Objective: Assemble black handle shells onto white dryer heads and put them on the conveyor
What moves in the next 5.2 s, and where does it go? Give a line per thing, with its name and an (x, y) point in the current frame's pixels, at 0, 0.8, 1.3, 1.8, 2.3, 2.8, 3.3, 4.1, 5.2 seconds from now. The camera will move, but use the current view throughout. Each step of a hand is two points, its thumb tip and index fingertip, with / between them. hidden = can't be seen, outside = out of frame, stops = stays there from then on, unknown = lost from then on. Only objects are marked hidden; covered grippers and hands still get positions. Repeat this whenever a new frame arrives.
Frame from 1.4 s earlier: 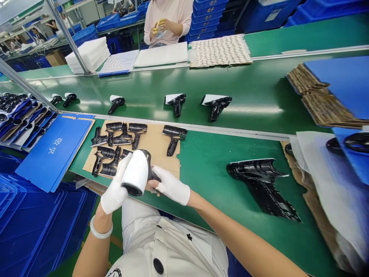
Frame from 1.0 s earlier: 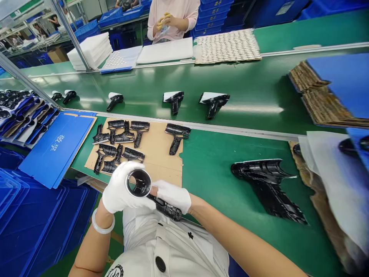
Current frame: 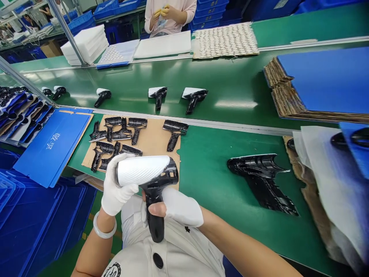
black and white dryer housing: (151, 178) (155, 176) (167, 178) (164, 179) (173, 180) (176, 169) (160, 159) (173, 88) (141, 93)
black and white dryer half shell: (122, 133) (122, 133) (122, 133) (122, 133) (122, 133) (122, 133) (122, 133) (122, 133) (108, 146)
black and white dryer half shell: (137, 125) (137, 125) (137, 125) (137, 125) (137, 125) (137, 125) (137, 125) (137, 125) (149, 127)
left hand: (138, 187)/(126, 156) (135, 183)/(129, 158) (149, 193)/(129, 158) (153, 196)/(131, 158) (157, 203)/(135, 157) (155, 203)/(136, 154) (137, 165)/(136, 155) (133, 133)/(134, 132) (101, 144)/(105, 150)
right hand: (149, 211)/(151, 205) (143, 199)/(148, 198) unknown

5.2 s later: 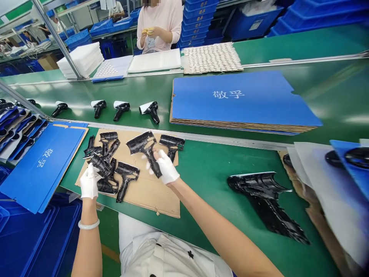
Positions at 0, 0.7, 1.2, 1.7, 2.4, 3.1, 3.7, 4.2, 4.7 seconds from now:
black and white dryer half shell: (102, 164) (118, 171) (118, 184) (121, 188) (127, 201) (127, 202) (126, 204) (143, 198) (138, 217)
black and white dryer half shell: (144, 146) (144, 181) (132, 182) (133, 190) (133, 201) (132, 203) (131, 204) (143, 196) (140, 215)
left hand: (94, 164)/(98, 170) (117, 185)/(118, 179) (98, 195)/(127, 180) (118, 203)/(123, 189) (122, 206)/(135, 187) (120, 196)/(134, 182) (130, 209)/(138, 188) (133, 227)/(129, 174) (143, 227)/(125, 187)
right hand: (151, 151)/(150, 153) (158, 190)/(152, 178) (146, 193)/(139, 179) (152, 193)/(142, 185) (156, 199)/(141, 191) (152, 199)/(138, 194) (149, 199)/(136, 192) (149, 207)/(143, 236) (150, 202)/(144, 233)

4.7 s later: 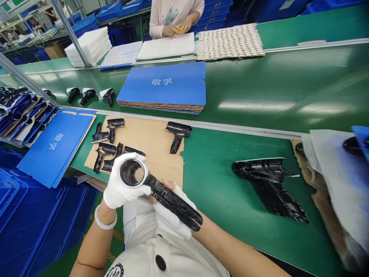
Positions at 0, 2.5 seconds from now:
right hand: (157, 176)/(150, 200) (147, 175)/(149, 174)

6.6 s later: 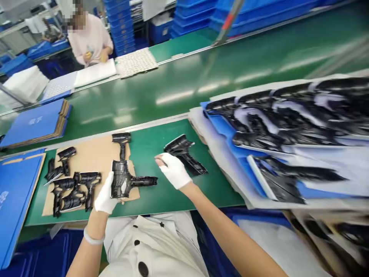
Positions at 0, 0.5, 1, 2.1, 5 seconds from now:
black and white dryer half shell: hidden (99, 188) (87, 192) (98, 181) (93, 205)
black and white dryer half shell: (122, 140) (116, 138) (84, 188) (85, 175) (90, 196)
right hand: (158, 160)/(155, 160) (122, 149)/(123, 145) (110, 188)/(98, 177) (100, 195)/(100, 208) unknown

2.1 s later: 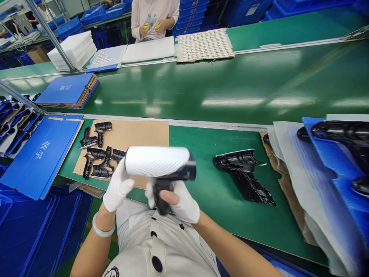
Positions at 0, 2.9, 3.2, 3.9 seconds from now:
black and white dryer half shell: (160, 169) (167, 197) (164, 197) (168, 198)
black and white dryer half shell: (161, 159) (176, 190) (169, 189) (173, 191)
left hand: (135, 179)/(139, 156) (153, 185)/(134, 159) (161, 196)/(136, 160) (150, 182)/(135, 158)

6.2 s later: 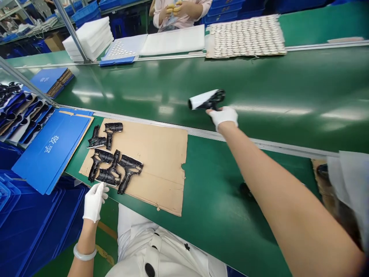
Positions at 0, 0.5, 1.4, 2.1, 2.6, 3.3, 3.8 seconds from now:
black and white dryer half shell: (208, 101) (206, 110) stops
black and white dryer half shell: (208, 99) (206, 108) stops
black and white dryer half shell: (108, 175) (108, 175) (111, 191) (125, 205) (145, 234) (153, 219) (150, 219)
black and white dryer half shell: (130, 168) (130, 168) (127, 185) (133, 198) (152, 221) (156, 204) (151, 199)
left hand: (107, 181)/(107, 184) (108, 176)/(109, 182) (102, 182)/(113, 173) (124, 197)/(136, 190) (147, 271)/(135, 185) (140, 224)/(125, 180) (143, 233)/(124, 185)
right hand: (205, 106)/(202, 115) (190, 119)/(188, 133) (150, 192)/(138, 182) (150, 198)/(138, 188) (155, 210)/(144, 235) (174, 241)/(154, 248) (142, 260)/(145, 246)

